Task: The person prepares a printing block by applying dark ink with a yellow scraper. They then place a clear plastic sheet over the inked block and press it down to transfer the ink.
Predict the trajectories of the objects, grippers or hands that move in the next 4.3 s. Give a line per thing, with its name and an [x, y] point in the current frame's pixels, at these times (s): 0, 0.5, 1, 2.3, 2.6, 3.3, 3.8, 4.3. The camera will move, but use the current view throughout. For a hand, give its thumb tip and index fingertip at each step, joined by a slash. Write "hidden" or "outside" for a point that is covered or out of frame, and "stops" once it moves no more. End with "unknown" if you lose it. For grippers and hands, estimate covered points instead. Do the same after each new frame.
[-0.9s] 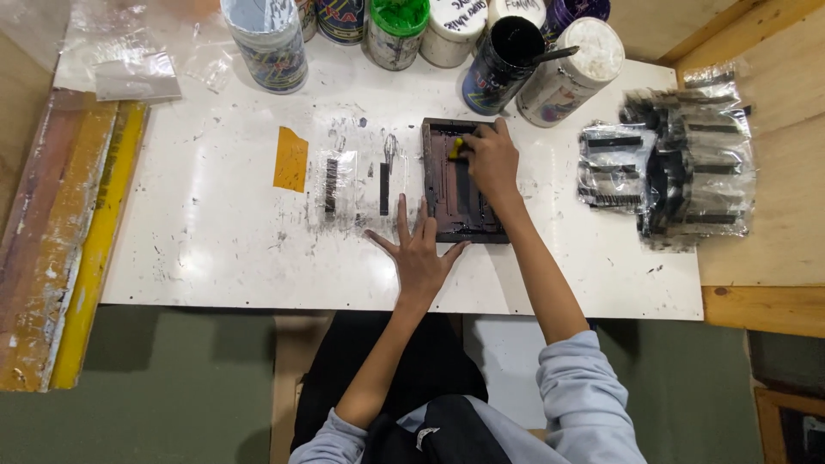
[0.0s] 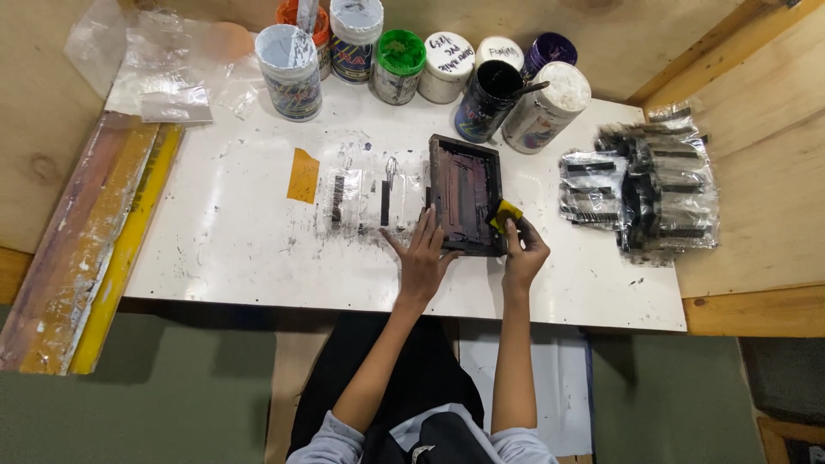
dark wooden screen-printing frame: [465, 196] [437, 182] [309, 186] [166, 234] stops
small yellow scraper: [505, 215] [447, 225] [328, 238] [200, 278] stops
clear plastic sheet with black bars: [391, 202] [391, 202] [391, 202] [391, 202] [391, 202] [427, 243] [429, 251] [429, 251]
left hand: [461, 249]/[444, 235] [422, 244]/[398, 235] [302, 269]/[269, 269] [213, 316]/[166, 312] [389, 315]/[380, 299] [338, 227]/[370, 208] [354, 237]/[345, 216] [356, 253]/[351, 226]
right hand: [505, 220]/[512, 214] [466, 237]/[460, 225] [346, 271]/[324, 264] [478, 214]/[490, 206] [475, 209]/[480, 207] [507, 258]/[506, 254] [511, 263]/[515, 238] [503, 250]/[502, 232]

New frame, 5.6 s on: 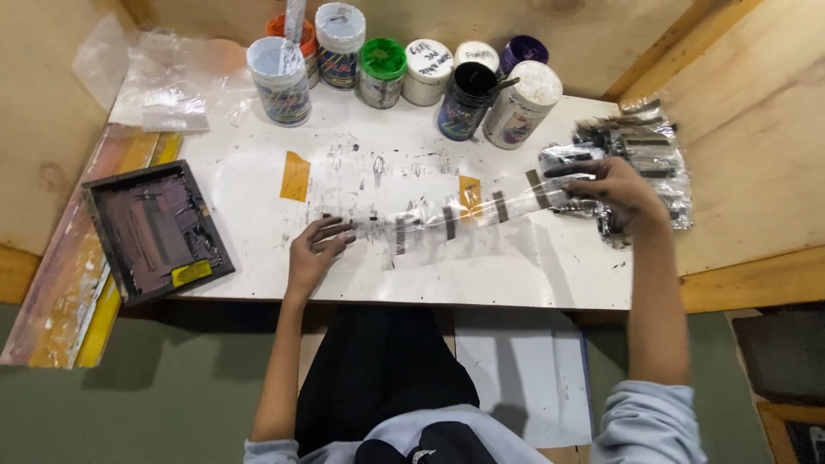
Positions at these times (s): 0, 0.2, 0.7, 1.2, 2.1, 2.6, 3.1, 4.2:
clear plastic sheet with black bars: [474, 214] [511, 197] [595, 126] [640, 97] [636, 106] [659, 98] [671, 130] [659, 165]
left hand: [347, 236]/[340, 216] [344, 239]/[337, 222] [334, 236]/[330, 226] [336, 235]/[333, 225] [338, 236]/[334, 225] [339, 235]/[334, 224] [337, 236]/[333, 225] [298, 248]/[299, 251]
right hand: [567, 189]/[560, 171] [608, 168]/[605, 164] [672, 122]/[673, 117] [720, 99]/[717, 94] [702, 114]/[697, 125] [713, 115]/[718, 107] [696, 168]/[712, 160] [680, 217]/[696, 217]

